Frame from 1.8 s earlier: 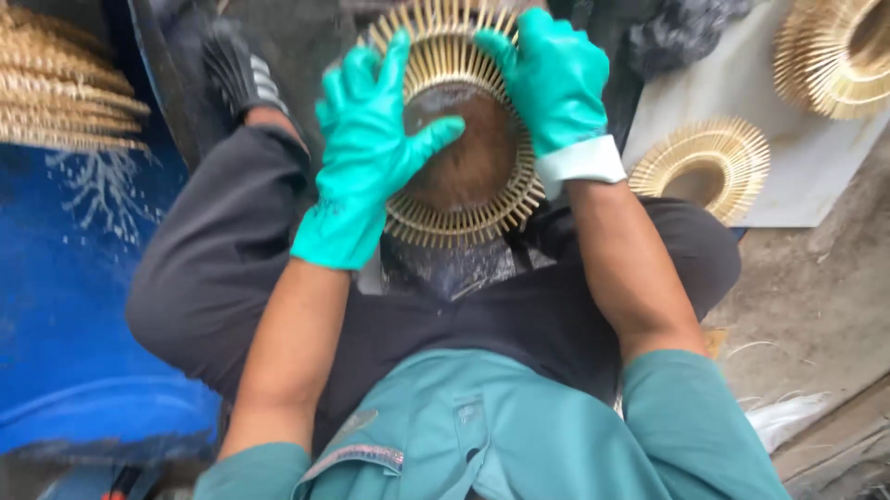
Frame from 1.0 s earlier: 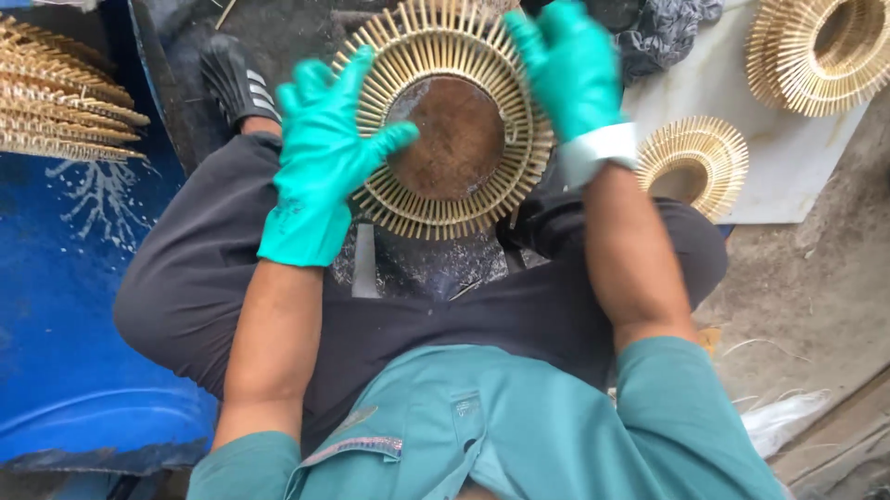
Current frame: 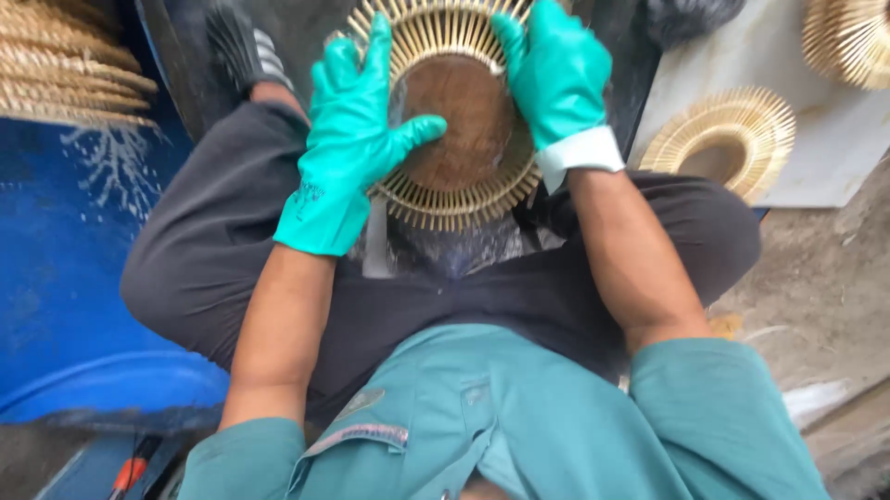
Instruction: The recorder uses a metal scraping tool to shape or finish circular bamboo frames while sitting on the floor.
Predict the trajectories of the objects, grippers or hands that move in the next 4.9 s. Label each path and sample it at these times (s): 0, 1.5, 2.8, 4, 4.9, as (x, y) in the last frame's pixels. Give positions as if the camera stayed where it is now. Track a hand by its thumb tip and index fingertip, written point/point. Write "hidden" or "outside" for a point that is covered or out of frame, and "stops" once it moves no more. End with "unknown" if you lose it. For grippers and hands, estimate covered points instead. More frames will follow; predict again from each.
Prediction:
round spoked bamboo frame with wooden center: (448, 108) (421, 127) (430, 110) (433, 99) (452, 90)
left hand: (440, 132)/(369, 18) (346, 128)/(288, 106) (447, 99)/outside (356, 16)/outside (437, 110)/outside
right hand: (495, 24)/(537, 33) (545, 49)/(545, 65) (513, 35)/(541, 45) unknown

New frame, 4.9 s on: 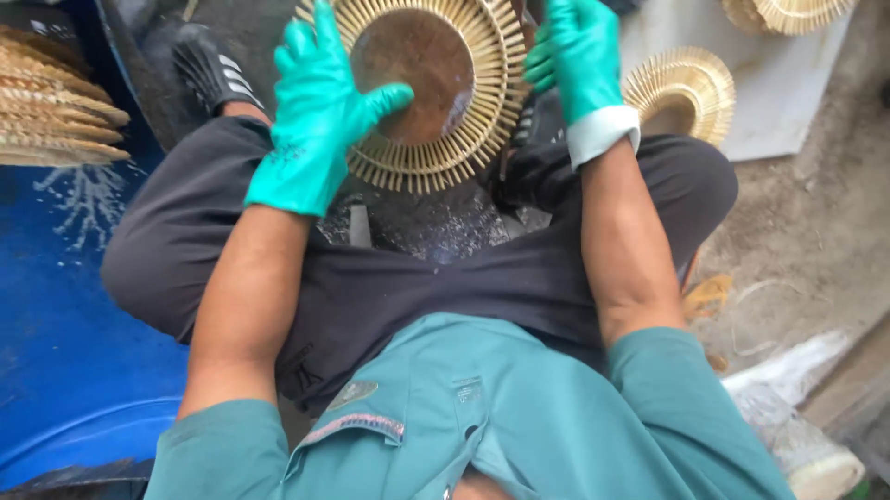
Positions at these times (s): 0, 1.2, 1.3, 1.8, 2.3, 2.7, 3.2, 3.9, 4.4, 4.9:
round spoked bamboo frame with wooden center: (412, 76) (408, 38) (408, 38) (408, 38) (408, 38) (408, 38) (375, 54) (379, 44) (387, 35) (388, 46)
long dark metal scraping blade: (535, 11) (529, 63) (463, 32) (741, 80) (739, 151) (541, 42) (569, 32) (555, 227) (505, 216) (517, 210)
thin flat bamboo stick: hidden hidden (432, 47) (346, 117) (427, 79) (467, 87) (539, 65) (504, 121) (480, 160) (484, 179)
left hand: (403, 102)/(314, 4) (464, 8)/outside (443, 16)/outside (301, 70)/(294, 47) (407, 52)/(408, 18) (466, 89)/(465, 50) (415, 94)/outside (424, 93)/outside (429, 87)/outside (418, 95)/outside
right hand: outside/(537, 32) (527, 136)/(517, 145) (501, 154)/(491, 161) (599, 165)/(613, 113) (612, 126)/(600, 99) (500, 96)/(499, 61) (533, 67)/(543, 74) (591, 114)/(551, 108) (518, 148)/(493, 132) (517, 139)/(490, 123)

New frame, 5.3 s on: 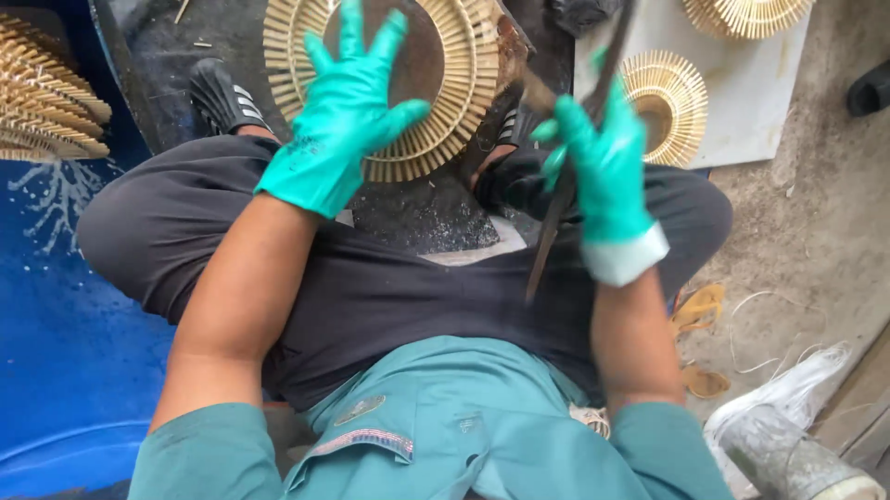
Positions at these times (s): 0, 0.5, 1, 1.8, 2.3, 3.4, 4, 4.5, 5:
round spoked bamboo frame with wooden center: (381, 62) (381, 64) (378, 68) (379, 63) (388, 67) (388, 62) (397, 60) (401, 57) (400, 54)
long dark metal scraping blade: (581, 139) (547, 49) (541, 57) (658, 173) (629, 167) (616, 163) (595, 79) (536, 53) (539, 183)
thin flat bamboo stick: (545, 97) (522, 75) (521, 75) (523, 125) (529, 124) (518, 120) (563, 71) (536, 71) (516, 162)
left hand: (415, 118)/(404, 21) (412, 115)/(394, 14) (410, 110)/(387, 12) (404, 114)/(395, 14) (372, 118)/(410, 41) (408, 104)/(397, 19) (416, 102)/(408, 13) stops
right hand: (562, 100)/(585, 54) (515, 74)/(557, 12) (510, 75)/(545, 24) (515, 125)/(522, 96) (524, 129)/(528, 99) (518, 132)/(525, 99) (561, 82)/(569, 80) (523, 82)/(550, 73) (540, 162)/(511, 151)

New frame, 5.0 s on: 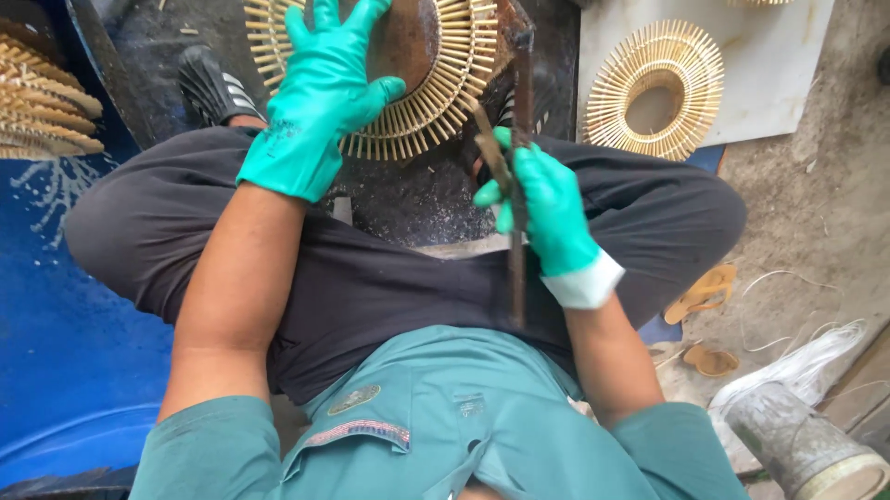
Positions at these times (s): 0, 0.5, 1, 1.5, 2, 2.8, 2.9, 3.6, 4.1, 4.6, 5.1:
long dark metal scraping blade: (520, 174) (510, 191) (529, 157) (520, 184) (510, 224) (532, 212) (588, 101) (563, 35) (549, 30) (539, 31) (542, 36)
thin flat bamboo stick: (495, 153) (482, 184) (497, 146) (499, 159) (487, 180) (515, 139) (546, 67) (540, 29) (535, 29) (527, 37) (525, 17)
left hand: (395, 91)/outside (395, 88)/outside (397, 94)/outside (403, 92)/outside (404, 99)/outside (383, 111)/(401, 34) (398, 107)/(385, 20) (385, 108)/(366, 6) (391, 102)/outside (390, 92)/outside (394, 78)/outside
right hand: (519, 152)/(491, 140) (512, 162)/(484, 151) (529, 140)/(501, 126) (514, 161)/(483, 158) (513, 177)/(481, 169) (534, 140)/(519, 139) (565, 74)/(566, 56) (530, 21)/(544, 6) (519, 14)/outside (512, 20)/(521, 10) (515, 4)/(526, 2)

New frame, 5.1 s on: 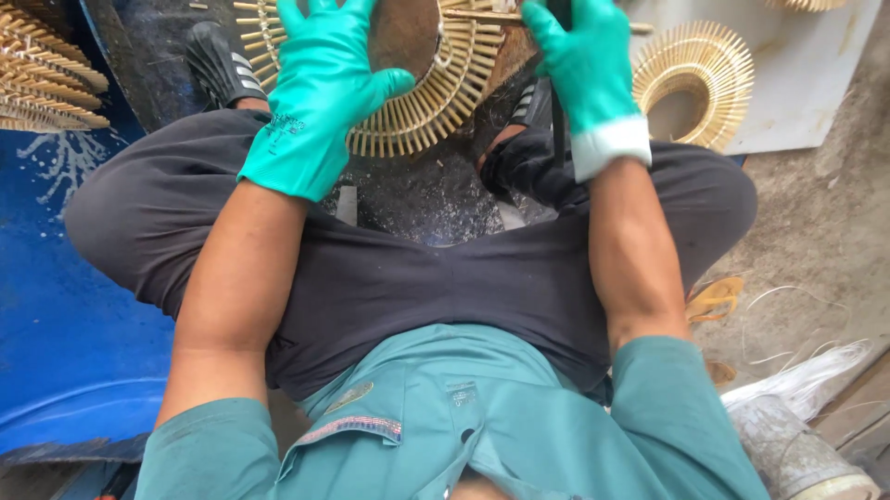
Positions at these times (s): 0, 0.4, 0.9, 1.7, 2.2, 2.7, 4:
long dark metal scraping blade: (559, 42) (631, 139) (634, 166) (614, 169) (625, 161) (658, 133) (522, 192)
thin flat bamboo stick: (542, 21) (493, 96) (495, 120) (501, 120) (519, 110) (535, 82) (494, 201)
left hand: (403, 76)/outside (406, 55)/(374, 19) (404, 58)/(382, 13) (386, 56)/outside (407, 76)/outside (400, 86)/outside (421, 92)/outside
right hand: (533, 7)/(545, 5) (507, 92)/(504, 75) (507, 104)/(500, 93) (507, 112)/(495, 105) (531, 106)/(523, 97) (548, 88)/(544, 72) (510, 161)/(498, 135)

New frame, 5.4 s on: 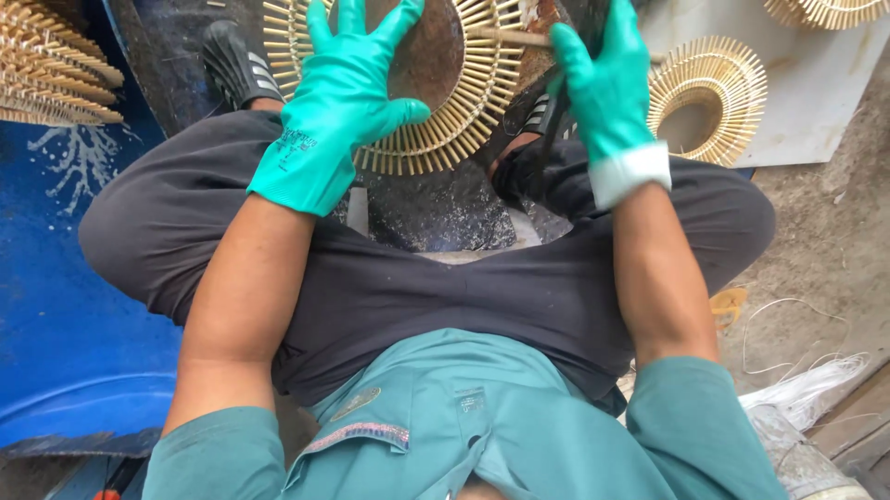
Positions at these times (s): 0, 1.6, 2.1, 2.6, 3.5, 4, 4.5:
long dark metal scraping blade: (573, 56) (586, 56) (657, 180) (614, 207) (639, 202) (673, 181) (634, 66)
thin flat bamboo stick: (553, 42) (579, 41) (547, 126) (521, 159) (548, 146) (562, 136) (597, 64)
left hand: (416, 116)/outside (418, 99)/outside (426, 86)/(399, 22) (423, 88)/(395, 39) (408, 109)/(427, 14) (413, 113)/(429, 22) (425, 113)/(425, 1)
right hand: (556, 39)/(589, 4) (553, 42)/(578, 21) (564, 121)/(571, 103) (527, 155)/(525, 139) (550, 152)/(548, 139) (576, 128)/(577, 112) (598, 55)/(617, 56)

